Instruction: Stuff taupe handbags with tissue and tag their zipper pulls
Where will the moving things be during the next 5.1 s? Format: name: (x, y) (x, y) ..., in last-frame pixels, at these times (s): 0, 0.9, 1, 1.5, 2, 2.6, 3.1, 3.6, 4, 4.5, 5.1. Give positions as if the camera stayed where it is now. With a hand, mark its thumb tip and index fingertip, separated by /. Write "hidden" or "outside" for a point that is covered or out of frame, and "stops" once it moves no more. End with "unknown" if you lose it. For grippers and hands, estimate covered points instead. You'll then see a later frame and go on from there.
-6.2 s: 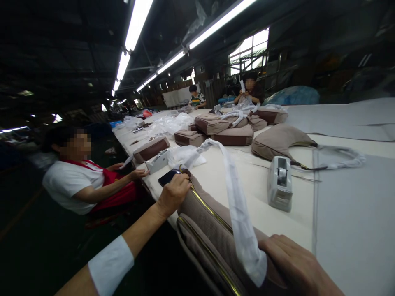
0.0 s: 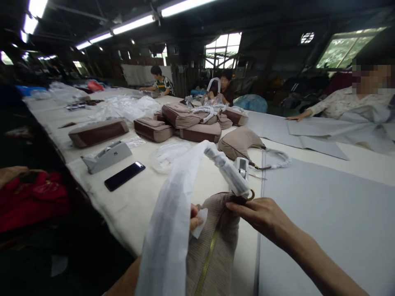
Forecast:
taupe handbag with white-wrapped strap: (213, 247) (215, 252) (217, 249) (219, 247) (214, 251) (217, 254) (220, 251) (219, 250) (217, 251) (218, 249) (213, 233)
small white paper zipper sleeve: (200, 223) (217, 222) (218, 219) (223, 218) (221, 210) (221, 209) (213, 216) (212, 217) (215, 216) (209, 217) (203, 213)
left hand: (203, 219)/(199, 221) (227, 210)/(220, 211) (228, 206)/(220, 209) (228, 202)/(222, 207) (222, 206)/(219, 211) (221, 214)/(222, 213) (217, 217)/(219, 216) (211, 217)/(217, 217) (210, 223)/(224, 219) (213, 218)/(215, 219) (206, 211)/(204, 215)
right hand: (243, 209)/(227, 206) (236, 212)/(225, 207) (240, 208)/(235, 203) (231, 212)/(229, 214) (230, 211)/(233, 215) (234, 212)/(220, 204) (231, 213)/(220, 214) (227, 214)/(219, 212) (222, 213)/(213, 215) (223, 212)/(214, 217) (248, 186)/(247, 190)

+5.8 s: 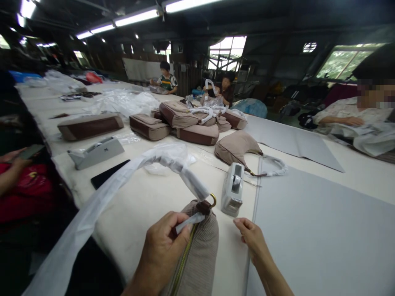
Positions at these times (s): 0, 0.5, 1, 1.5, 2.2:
taupe handbag with white-wrapped strap: (196, 255) (182, 265) (186, 268) (181, 272) (179, 285)
small white paper zipper sleeve: (190, 221) (195, 233) (195, 231) (190, 227) (193, 231)
left hand: (191, 223)/(191, 226) (191, 237)/(194, 245) (189, 238)/(192, 247) (187, 232)/(192, 233) (190, 240)/(189, 221)
right hand: (235, 218)/(239, 225) (190, 231)/(201, 253) (190, 227)/(202, 250) (190, 243)/(199, 241) (193, 236)/(199, 238)

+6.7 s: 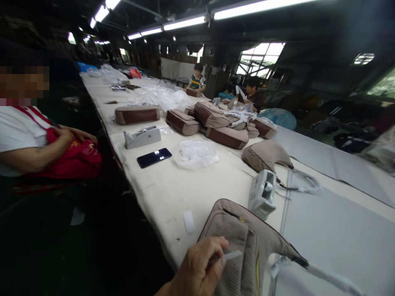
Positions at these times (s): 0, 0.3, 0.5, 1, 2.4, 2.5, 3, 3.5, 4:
taupe handbag with white-wrapped strap: (244, 251) (249, 262) (237, 261) (230, 245) (231, 246) (232, 246) (231, 246) (230, 245) (229, 241)
small white paper zipper sleeve: (231, 256) (233, 248) (222, 232) (211, 211) (220, 208) (220, 208) (233, 214) (232, 201) (241, 203)
left hand: (220, 263)/(224, 264) (224, 252)/(227, 257) (219, 231)/(217, 237) (207, 210)/(207, 215) (211, 207)/(215, 211) (211, 207)/(215, 210) (224, 214)/(231, 212) (238, 202)/(234, 199) (248, 204)/(242, 203)

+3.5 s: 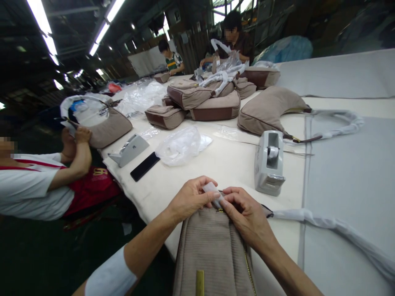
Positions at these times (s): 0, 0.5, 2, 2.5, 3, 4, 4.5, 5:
taupe handbag with white-wrapped strap: (215, 253) (212, 249) hidden hidden (176, 248) (207, 259) (205, 250) (206, 248)
small white paper zipper sleeve: (213, 194) (224, 193) hidden hidden (182, 204) (190, 202) (188, 202) (188, 209)
left hand: (219, 194)/(217, 189) (231, 193)/(226, 193) (199, 200)/(195, 200) unknown
right hand: (224, 199)/(223, 207) (226, 202)/(229, 213) unknown

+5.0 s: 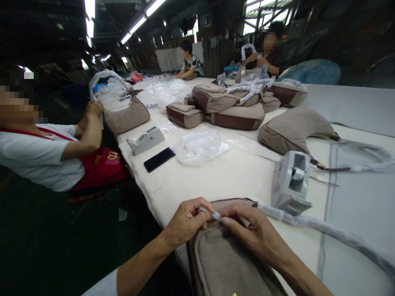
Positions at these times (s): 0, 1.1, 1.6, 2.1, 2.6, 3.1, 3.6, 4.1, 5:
taupe handbag with white-wrapped strap: (228, 259) (230, 257) (230, 257) (230, 257) (230, 257) (230, 257) (224, 275) (221, 269) (218, 267)
small white paper zipper sleeve: (211, 214) (210, 217) (210, 214) (219, 222) (218, 223) (215, 222) (209, 216) (209, 214) (205, 214)
left hand: (210, 215)/(213, 215) (216, 215)/(212, 221) (214, 216)/(211, 216) (211, 227)/(219, 224) (210, 234)/(217, 227) (209, 224)/(216, 227) (210, 221)/(212, 220) (206, 213)/(208, 210) (206, 210)/(212, 208)
right hand: (224, 217)/(219, 221) (313, 192)/(314, 200) (297, 219)/(310, 231) (227, 214)/(234, 230) (221, 228)/(223, 237) (210, 227)/(221, 232) (205, 219)/(214, 213) (213, 219)/(213, 216) (212, 225)/(209, 210)

